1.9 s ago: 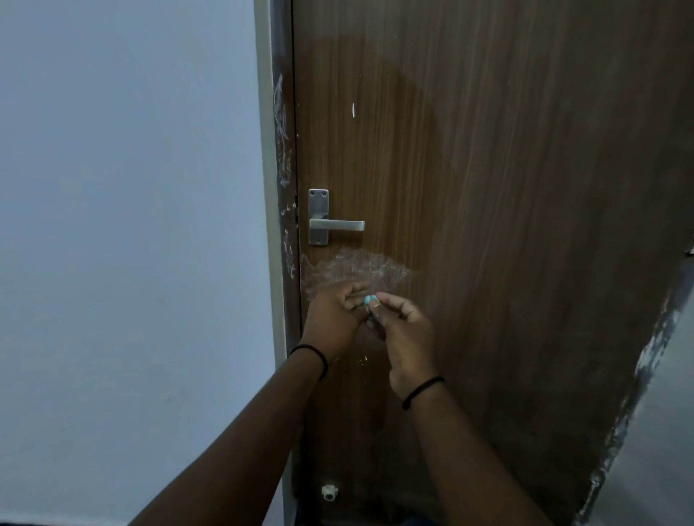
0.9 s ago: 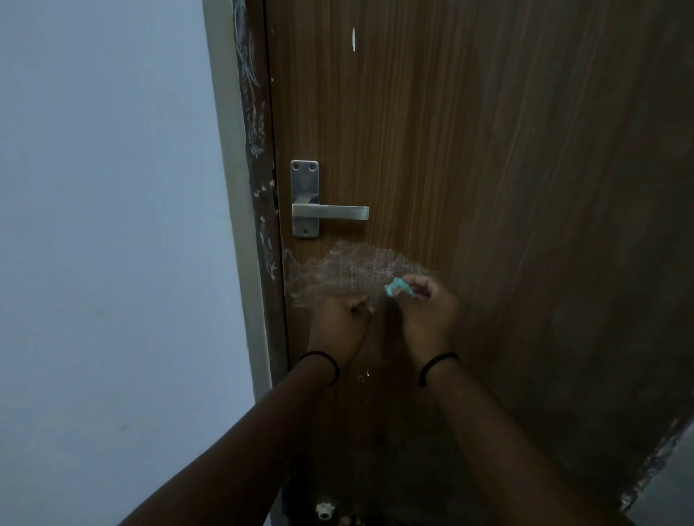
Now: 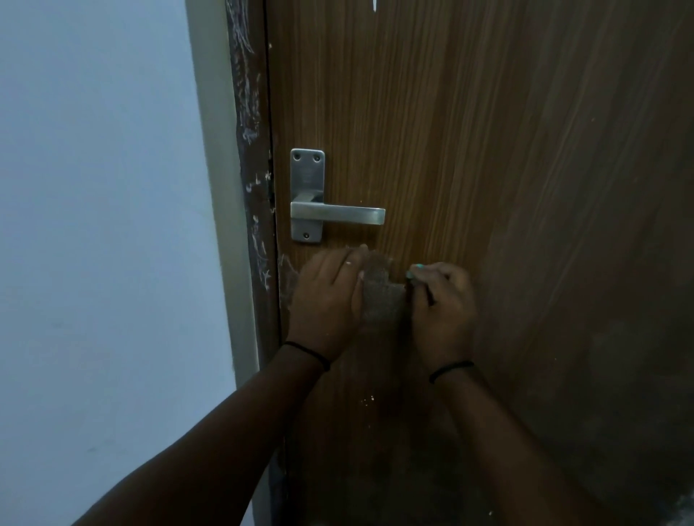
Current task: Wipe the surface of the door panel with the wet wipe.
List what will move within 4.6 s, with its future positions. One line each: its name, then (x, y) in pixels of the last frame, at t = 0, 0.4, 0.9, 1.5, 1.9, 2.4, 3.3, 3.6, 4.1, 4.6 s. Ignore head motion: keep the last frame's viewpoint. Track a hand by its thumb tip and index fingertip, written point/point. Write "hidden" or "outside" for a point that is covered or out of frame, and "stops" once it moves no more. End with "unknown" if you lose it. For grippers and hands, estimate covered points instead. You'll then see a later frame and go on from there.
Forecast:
crumpled teal wet wipe: (414, 271) (405, 273) (370, 254) (355, 267) (394, 283) (429, 284) (422, 283) (433, 296) (410, 288) (375, 297)
left hand: (357, 274)/(356, 252) (346, 285)/(334, 259) (327, 287)/(325, 284) (311, 281)/(311, 282) (337, 283)/(336, 240) (362, 295)/(355, 247) (374, 251)/(366, 224) (350, 232)/(346, 194) (340, 288)/(338, 244) (334, 293)/(333, 246)
right hand: (421, 282)/(414, 271) (413, 279)/(412, 271) (375, 263)/(373, 258) (360, 274)/(359, 272) (394, 291)/(393, 288) (429, 292)/(431, 289) (423, 290)/(423, 289) (434, 303)/(433, 305) (413, 294)/(413, 293) (379, 304)/(378, 307)

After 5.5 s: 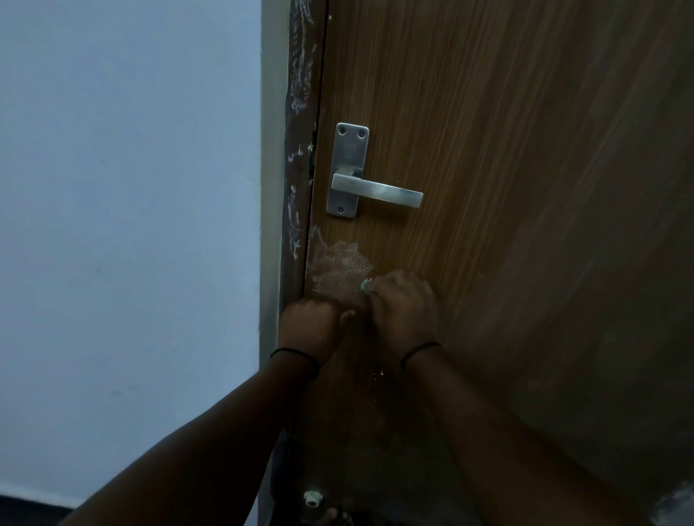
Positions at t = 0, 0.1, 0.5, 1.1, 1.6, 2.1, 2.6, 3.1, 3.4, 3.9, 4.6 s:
crumpled teal wet wipe: (367, 286) (373, 312) (361, 309) (372, 270) (334, 254) (332, 276) (327, 251) (317, 244) (329, 279) (361, 264) (290, 255)
left hand: (354, 309)/(333, 319) (349, 312)/(327, 325) (346, 308)/(327, 322) (342, 305)/(327, 319) (342, 310)/(319, 333) (332, 314)/(311, 333) (329, 302)/(323, 324) (329, 304)/(325, 331) (331, 305)/(322, 330) (327, 301)/(318, 324) (324, 323)/(284, 277)
right hand: (377, 293)/(372, 294) (381, 316)/(377, 316) (367, 312)/(363, 314) (377, 273)/(378, 273) (340, 259)/(339, 259) (338, 280)/(338, 281) (332, 252)/(331, 253) (322, 255)/(321, 249) (341, 282)/(339, 281) (370, 267)/(366, 265) (304, 253)/(302, 257)

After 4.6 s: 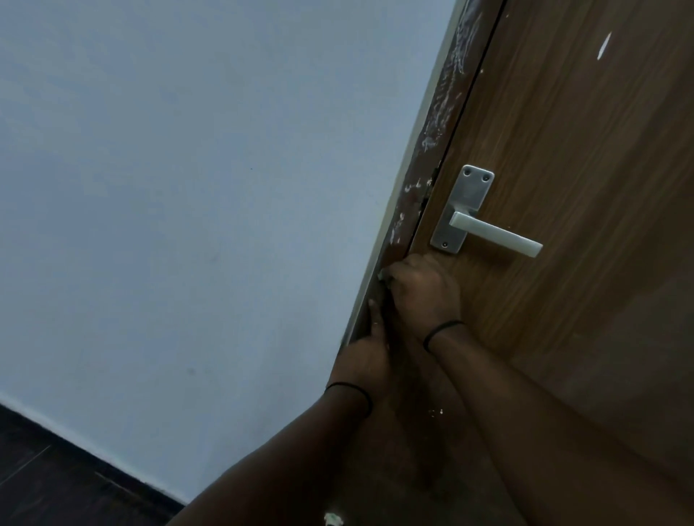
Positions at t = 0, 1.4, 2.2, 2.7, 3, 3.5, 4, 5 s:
crumpled teal wet wipe: (383, 277) hidden (406, 222) (416, 196) (423, 162) (434, 103) (431, 131) (451, 98)
left hand: (399, 349)/(371, 296) (404, 311)/(377, 253) (405, 292)/(385, 242) (400, 283)/(384, 237) (418, 230)/(402, 170) (419, 237)/(401, 175) (427, 217)/(414, 185) (432, 212)/(434, 209)
right hand: (397, 278)/(394, 281) (443, 173)/(427, 182) (417, 215)/(411, 221) (437, 192)/(421, 196) (454, 136)/(441, 138) (472, 110)/(452, 112) (461, 139)/(441, 137) outside

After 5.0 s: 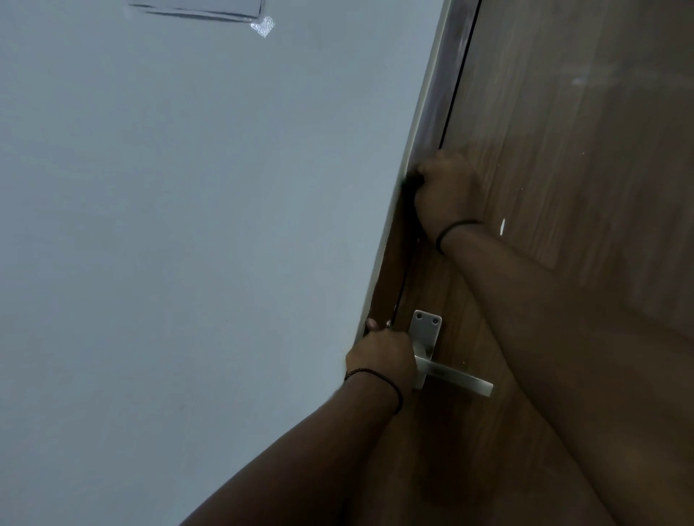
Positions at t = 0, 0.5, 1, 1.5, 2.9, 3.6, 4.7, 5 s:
crumpled teal wet wipe: (397, 260) (403, 248) (420, 180) (416, 172) (443, 312) (433, 320) (442, 364) (414, 362)
left hand: (393, 351)/(395, 346) (391, 351)/(391, 347) (393, 349)/(392, 342) (393, 349)/(392, 343) (403, 325)/(403, 311) (388, 341)/(397, 340) (401, 344)/(407, 354) (381, 337)/(400, 358)
right hand: (435, 184)/(415, 181) (427, 254)/(409, 252) (445, 183)/(424, 184) (444, 177)/(424, 168) (449, 312)/(441, 304) (443, 327)/(435, 318) (457, 371)/(446, 359) (422, 376)/(417, 365)

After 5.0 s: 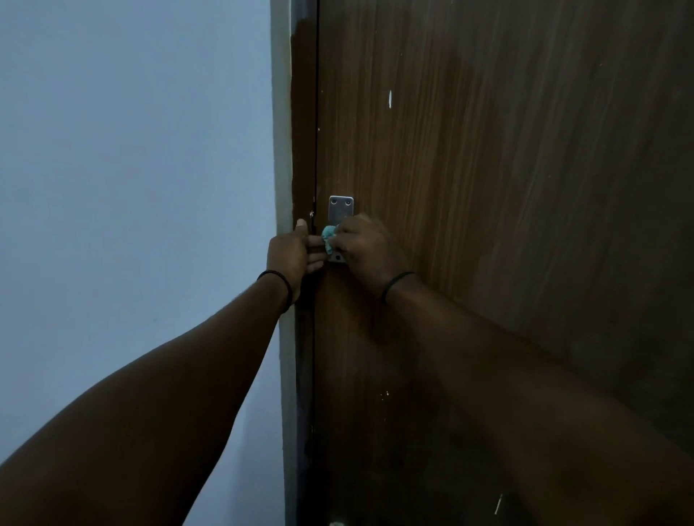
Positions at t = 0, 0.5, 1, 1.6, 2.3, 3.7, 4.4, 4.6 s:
crumpled teal wet wipe: (330, 237) (392, 241) (348, 258) (340, 244) (331, 255) (339, 204) (352, 198) (333, 215)
left hand: (300, 224)/(323, 240) (331, 236)/(332, 239) (324, 245)/(331, 248) (311, 243)/(321, 244) (322, 245)/(319, 234) (329, 205)/(331, 200) (335, 196)/(340, 199) (302, 198)/(312, 195)
right hand: (336, 247)/(333, 240) (397, 246)/(397, 239) (353, 255)/(351, 249) (349, 249)/(349, 246) (337, 251)/(342, 248) (387, 238)/(375, 232) (358, 202)/(354, 189) (341, 215)/(337, 211)

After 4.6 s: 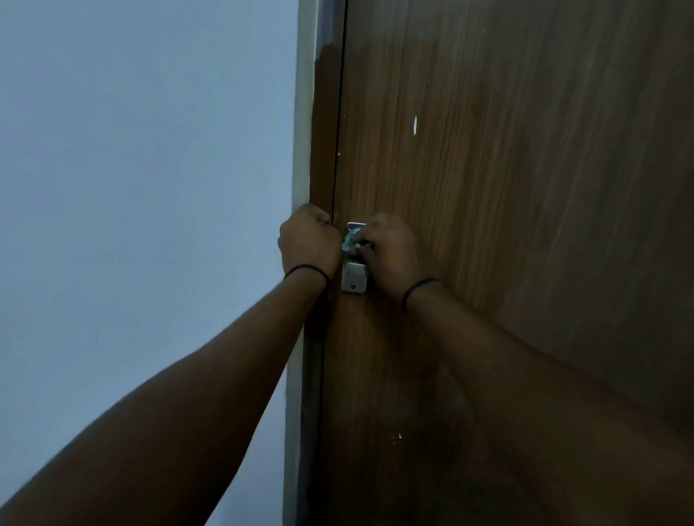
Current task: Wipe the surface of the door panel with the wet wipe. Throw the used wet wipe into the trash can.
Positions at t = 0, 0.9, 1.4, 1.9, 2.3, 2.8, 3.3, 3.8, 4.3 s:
crumpled teal wet wipe: (350, 243) (373, 215) (406, 290) (388, 313) (409, 267) (436, 183) (587, 282) outside hidden
left hand: (319, 224)/(330, 221) (320, 244)/(323, 234) (343, 271)/(352, 275) (370, 306)/(375, 306) (396, 262)/(400, 258) (429, 175)/(432, 169) (568, 273)/(582, 273) outside outside
right hand: (359, 242)/(354, 238) (371, 222)/(372, 220) (413, 272)/(415, 263) (396, 308)/(398, 298) (403, 272)/(407, 249) (438, 181)/(436, 168) (591, 288)/(594, 274) outside unknown

